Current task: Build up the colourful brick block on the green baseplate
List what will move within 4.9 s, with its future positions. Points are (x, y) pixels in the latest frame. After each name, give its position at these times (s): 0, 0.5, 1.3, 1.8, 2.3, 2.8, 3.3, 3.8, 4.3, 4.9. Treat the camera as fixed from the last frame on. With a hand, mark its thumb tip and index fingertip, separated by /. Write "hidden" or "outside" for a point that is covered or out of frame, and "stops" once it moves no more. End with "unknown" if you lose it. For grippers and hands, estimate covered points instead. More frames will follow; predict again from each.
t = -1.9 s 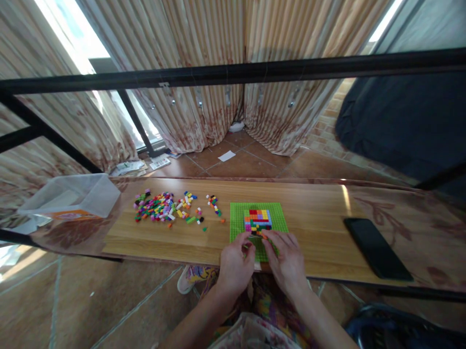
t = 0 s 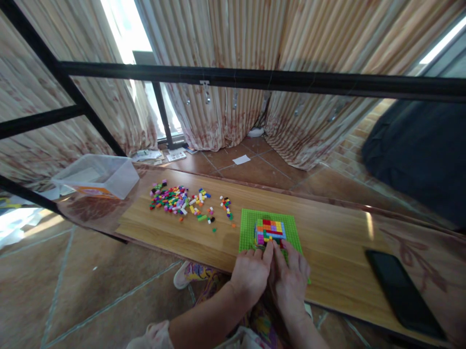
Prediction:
small black brick: (209, 221) (209, 221) (214, 217) (256, 252) (263, 250) (271, 249) (267, 241) stops
left hand: (265, 261)/(270, 243) (251, 264)/(260, 238) (212, 220)/(213, 218) (252, 253)/(254, 253) (272, 271)/(273, 277) (264, 254)/(266, 253) (258, 251)/(260, 241) (258, 252)/(261, 241) (255, 258)/(264, 240) (249, 254)/(256, 236)
right hand: (275, 258)/(272, 243) (280, 262)/(283, 245) (303, 269)/(301, 259) (301, 267)/(297, 257) (277, 270)/(269, 265) (277, 255)/(271, 252) (271, 242)/(266, 239) (271, 242)/(266, 240) (271, 244)/(263, 238) (283, 251)/(276, 235)

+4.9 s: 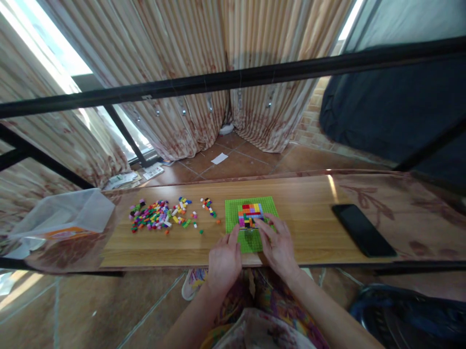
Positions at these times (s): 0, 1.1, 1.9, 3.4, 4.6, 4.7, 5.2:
small light blue brick: hidden hidden hidden hidden (193, 216) (218, 234) (256, 244)
left hand: (236, 245)/(239, 226) (211, 221)/(210, 214) (189, 210)/(185, 204) (216, 221)/(221, 213) (195, 220)/(195, 218) (218, 232)/(219, 228) (256, 243)/(255, 243)
right hand: (263, 231)/(254, 220) (278, 246)/(277, 238) (277, 247)/(278, 238) (276, 247)/(276, 238) (277, 243)/(275, 236) (275, 243)/(273, 236) (259, 252)/(255, 242)

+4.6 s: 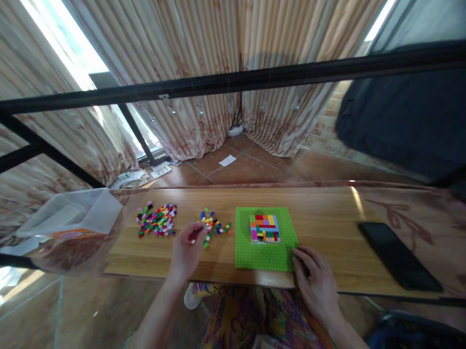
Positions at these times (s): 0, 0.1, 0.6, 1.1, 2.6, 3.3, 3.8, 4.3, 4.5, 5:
small light blue brick: (203, 225) (231, 248) (275, 264) (281, 240) (276, 233) (269, 234) stops
left hand: (205, 230)/(206, 226) (232, 246)/(232, 241) (276, 263)/(273, 261) (266, 254)/(261, 249) (243, 251)/(245, 247) (243, 252)/(246, 248) (243, 252)/(246, 248) (243, 252)/(246, 248) (240, 255)/(243, 250) (217, 262)/(215, 257)
right hand: (296, 262)/(292, 252) (295, 263)/(291, 253) (278, 273)/(274, 261) (283, 244)/(279, 238) (279, 236)/(276, 230) (270, 236)/(267, 235) (272, 237)/(266, 235) (274, 240)/(266, 235) (276, 240)/(264, 235) (284, 247)/(274, 241)

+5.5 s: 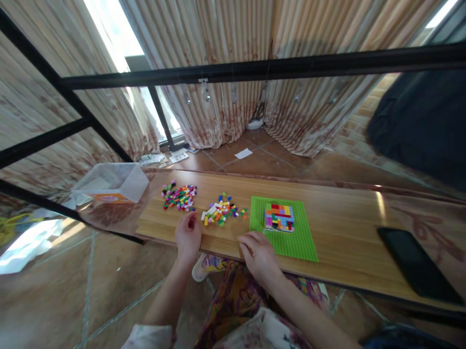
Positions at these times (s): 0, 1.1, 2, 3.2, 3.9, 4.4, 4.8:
white brick: hidden hidden hidden (216, 212) (219, 208) (264, 245) (283, 248)
long white brick: (211, 209) (211, 209) (208, 214) (233, 228) stops
left hand: (196, 219)/(197, 214) (205, 219)/(211, 214) (204, 216)/(207, 212) (216, 214)/(219, 212) (216, 210)/(219, 209) (267, 242)/(262, 232) (286, 247)/(280, 238)
right hand: (242, 243)/(236, 242) (220, 207)/(218, 211) (210, 209)/(211, 211) (240, 235)/(238, 234) (253, 240)/(247, 240) (267, 248)/(259, 240) (287, 249)/(280, 246)

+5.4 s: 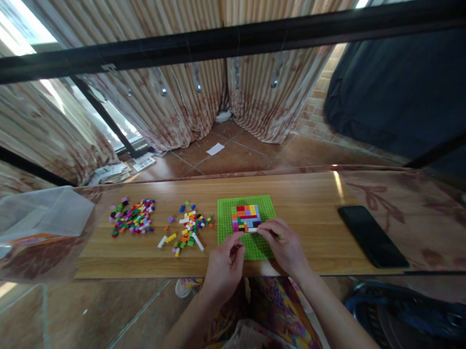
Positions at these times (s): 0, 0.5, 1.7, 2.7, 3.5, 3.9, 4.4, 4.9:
small purple brick: (170, 219) (170, 219) (170, 219) (170, 219) (170, 219) (170, 219) (191, 219) (221, 220)
left hand: (243, 248)/(246, 235) (253, 253)/(255, 228) (242, 257)/(238, 230) (158, 241)/(157, 230) (159, 242)/(163, 234) stops
right hand: (260, 228)/(257, 231) (259, 228)/(255, 229) (276, 237)/(270, 234) (201, 252)/(198, 248) (194, 246)/(192, 244) (194, 232)/(190, 233) (167, 223)/(169, 225) (221, 226)/(217, 222)

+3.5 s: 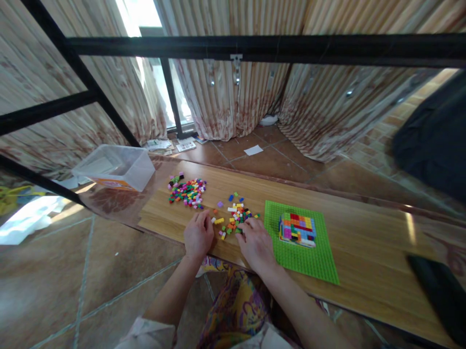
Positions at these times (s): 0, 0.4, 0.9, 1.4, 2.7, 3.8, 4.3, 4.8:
small purple brick: (220, 205) (220, 205) (247, 210) (289, 219) (313, 232) (310, 230) stops
right hand: (239, 234)/(236, 231) (243, 221)/(237, 221) (218, 204)/(216, 207) (289, 224)/(282, 220) (315, 232)/(308, 231) (311, 231)/(306, 231) stops

